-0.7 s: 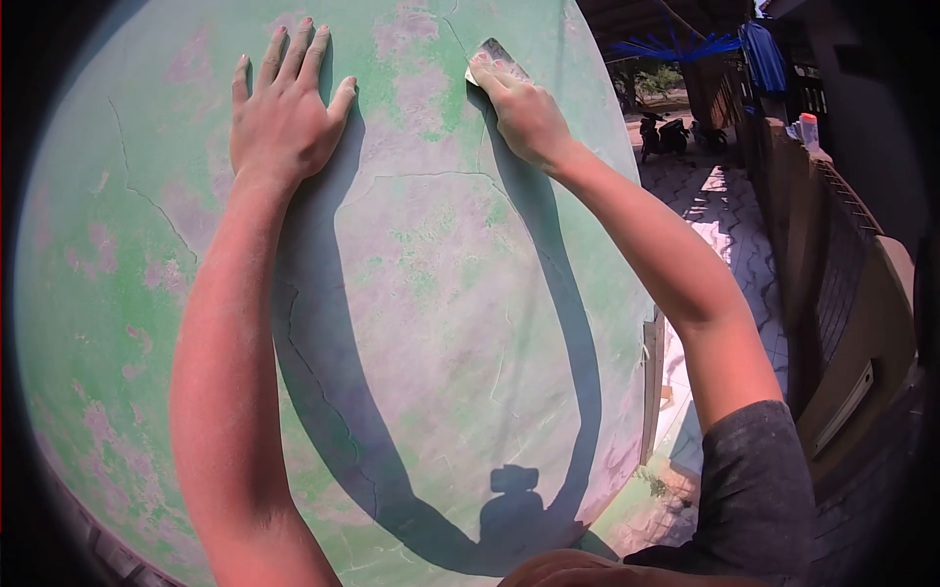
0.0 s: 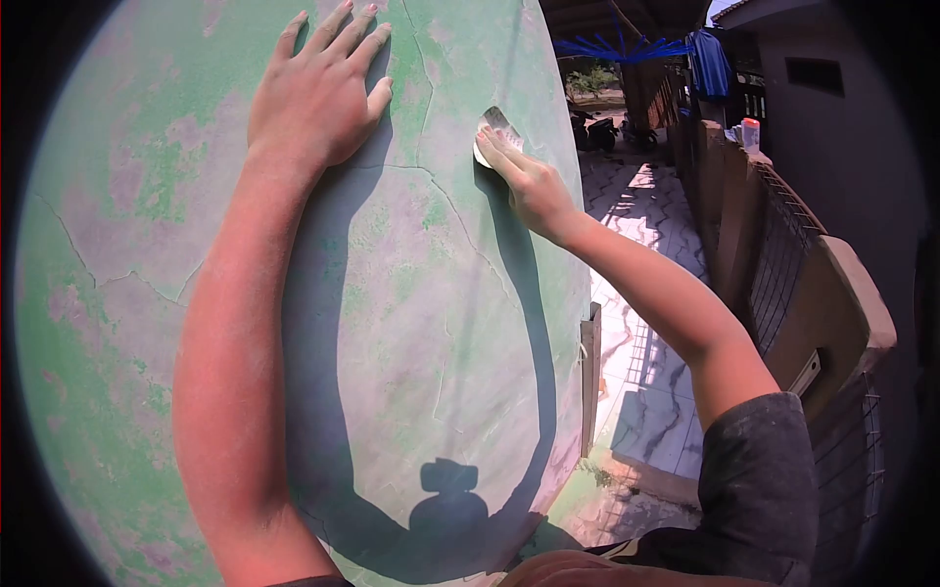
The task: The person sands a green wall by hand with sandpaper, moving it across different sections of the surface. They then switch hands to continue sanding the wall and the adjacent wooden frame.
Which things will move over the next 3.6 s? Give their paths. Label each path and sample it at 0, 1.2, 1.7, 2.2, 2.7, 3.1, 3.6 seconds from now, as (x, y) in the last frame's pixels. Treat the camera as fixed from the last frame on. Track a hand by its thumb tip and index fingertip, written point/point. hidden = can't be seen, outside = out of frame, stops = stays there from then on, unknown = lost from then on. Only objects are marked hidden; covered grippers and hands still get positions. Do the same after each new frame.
folded piece of sandpaper: (496, 136) (567, 227) (580, 219) (580, 200) (580, 191) (581, 212) (575, 209)
left hand: (357, 77)/(365, 20) (537, 149)/(549, 122) (558, 183)/(568, 159) (562, 186)/(566, 163) (551, 174)/(557, 150) stops
right hand: (509, 170)/(482, 133) (571, 251)/(561, 216) (581, 246)/(574, 210) (581, 229)/(574, 192) (585, 224)/(574, 191) (584, 241)/(573, 207) (578, 240)/(568, 204)

